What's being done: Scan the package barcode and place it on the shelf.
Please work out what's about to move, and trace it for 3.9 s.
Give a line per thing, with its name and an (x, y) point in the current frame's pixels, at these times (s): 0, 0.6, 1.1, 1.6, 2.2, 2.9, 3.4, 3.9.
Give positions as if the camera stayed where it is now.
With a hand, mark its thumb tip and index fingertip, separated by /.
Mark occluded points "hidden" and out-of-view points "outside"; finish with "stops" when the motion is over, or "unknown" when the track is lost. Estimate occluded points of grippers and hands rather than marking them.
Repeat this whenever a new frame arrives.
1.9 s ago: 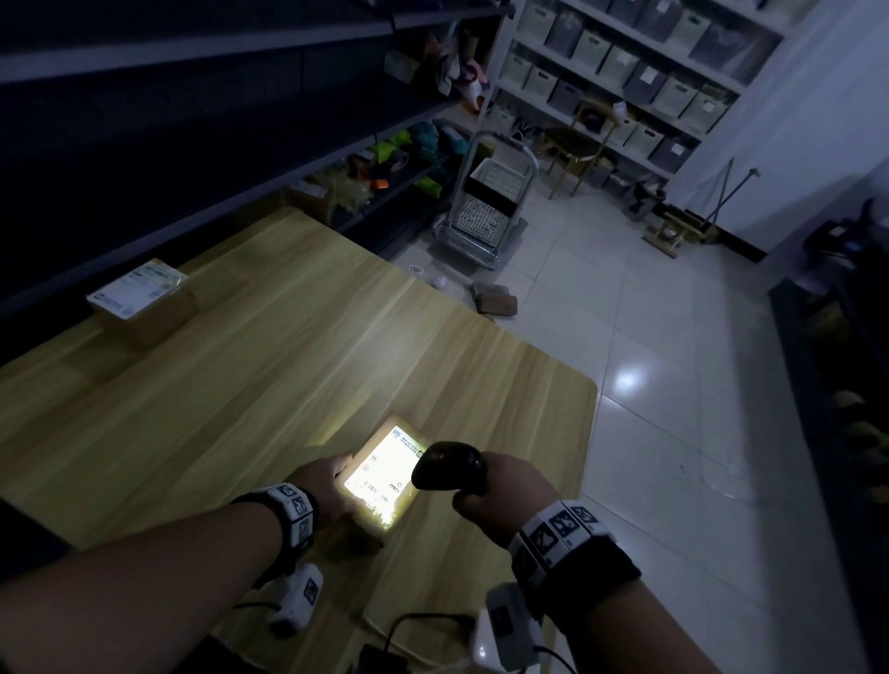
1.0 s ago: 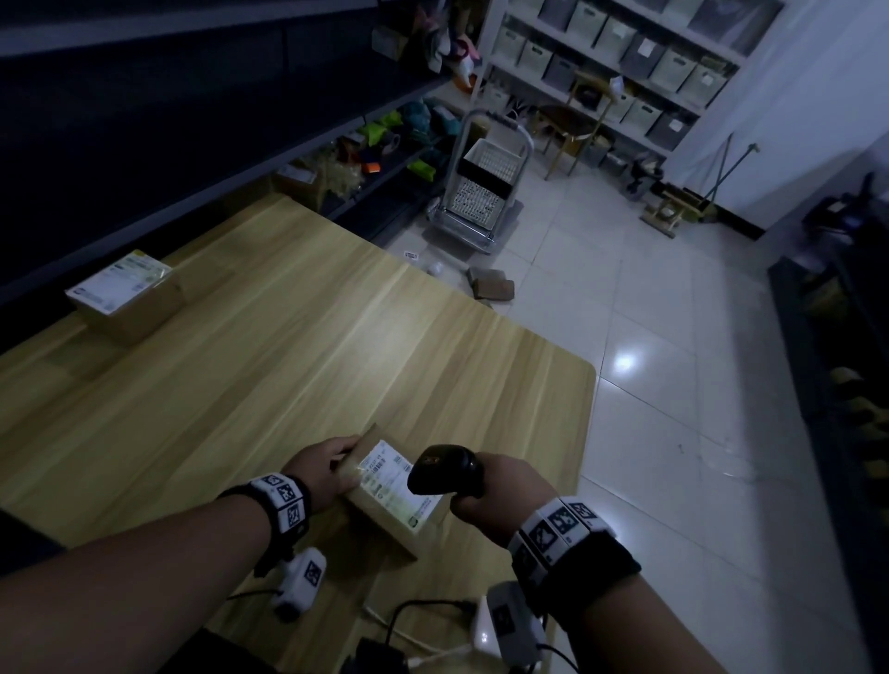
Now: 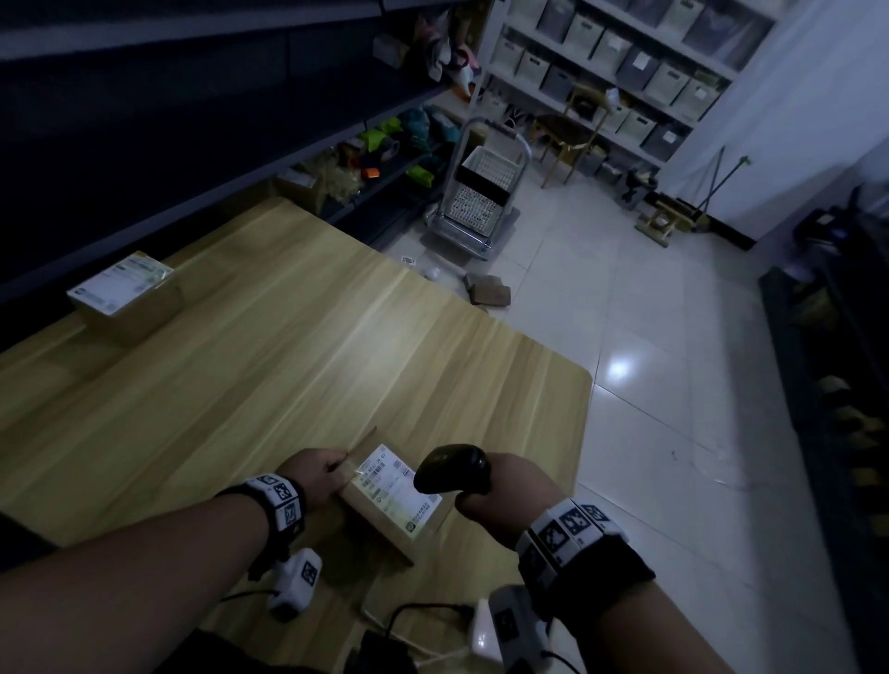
wide cardboard box with label: (393, 495) (362, 484) (346, 488) (349, 488) (341, 431) (42, 216) outside outside
black handheld barcode scanner: (456, 474) (487, 495) (473, 507) (466, 517) hidden hidden hidden hidden
left hand: (350, 469)/(353, 463) (320, 471)/(318, 469) (303, 482)/(308, 476) (304, 482)/(302, 471) (284, 424)/(282, 419) outside outside outside
right hand: (468, 500)/(469, 495) (469, 502)/(478, 507) (457, 505)/(470, 526) (469, 519)/(478, 530) (400, 424)/(394, 434) (84, 182)/(86, 156) outside outside

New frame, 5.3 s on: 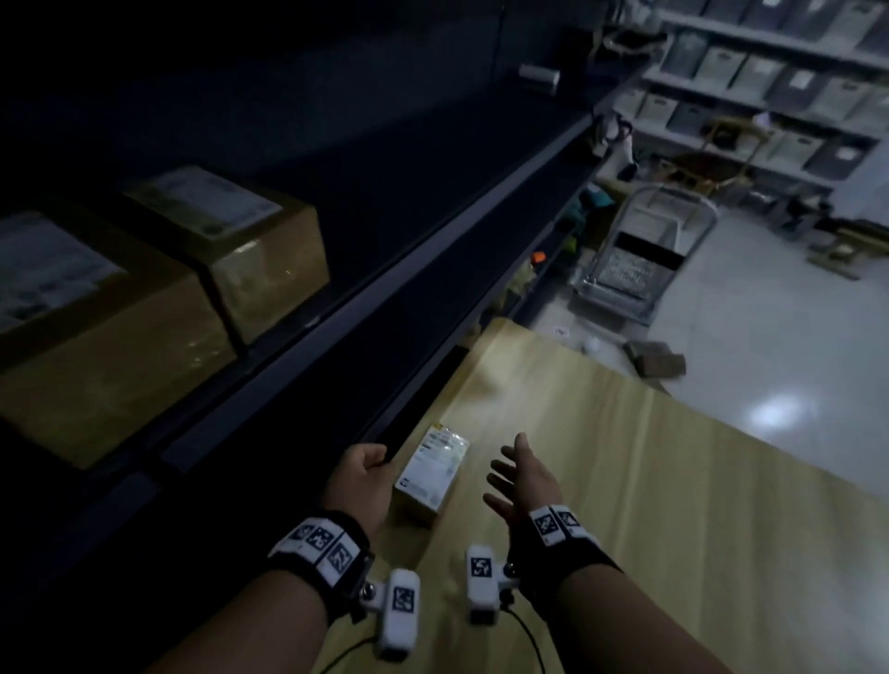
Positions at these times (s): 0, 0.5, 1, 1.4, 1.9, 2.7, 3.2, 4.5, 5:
small narrow cardboard box with label: (431, 472) (446, 477) (580, 553) (681, 664) outside outside outside outside outside
left hand: (397, 462)/(387, 448) (436, 493)/(433, 473) (562, 578)/(552, 546) outside/(653, 655) outside outside outside outside outside
right hand: (513, 438)/(495, 453) (491, 462)/(477, 476) (643, 547)/(615, 570) outside outside outside outside outside outside

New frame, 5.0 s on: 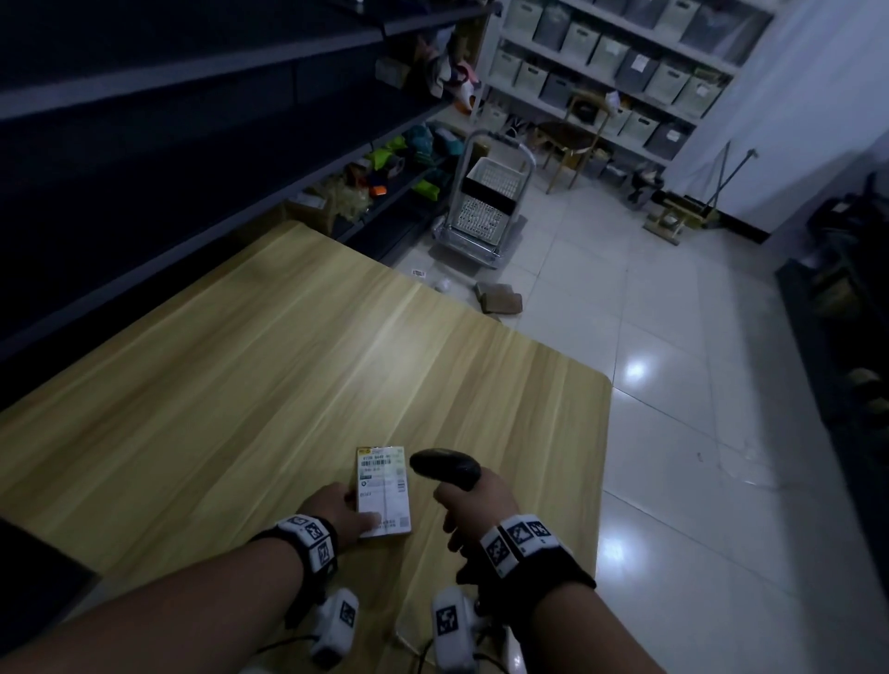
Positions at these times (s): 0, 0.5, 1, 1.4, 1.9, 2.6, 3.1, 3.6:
small narrow cardboard box with label: (383, 491) (381, 492) (380, 494) (382, 492) (370, 470) (58, 201) outside outside
black handheld barcode scanner: (449, 474) (491, 509) (488, 516) (482, 513) (485, 502) hidden hidden hidden
left hand: (383, 518)/(362, 504) (378, 520)/(359, 505) (376, 518)/(359, 500) (378, 519)/(359, 500) (363, 495)/(351, 479) (26, 217)/(20, 205) outside outside
right hand: (444, 491)/(438, 488) (468, 506)/(477, 524) (479, 517)/(488, 540) (488, 503)/(498, 516) (391, 452)/(389, 489) (118, 209)/(95, 195) outside outside

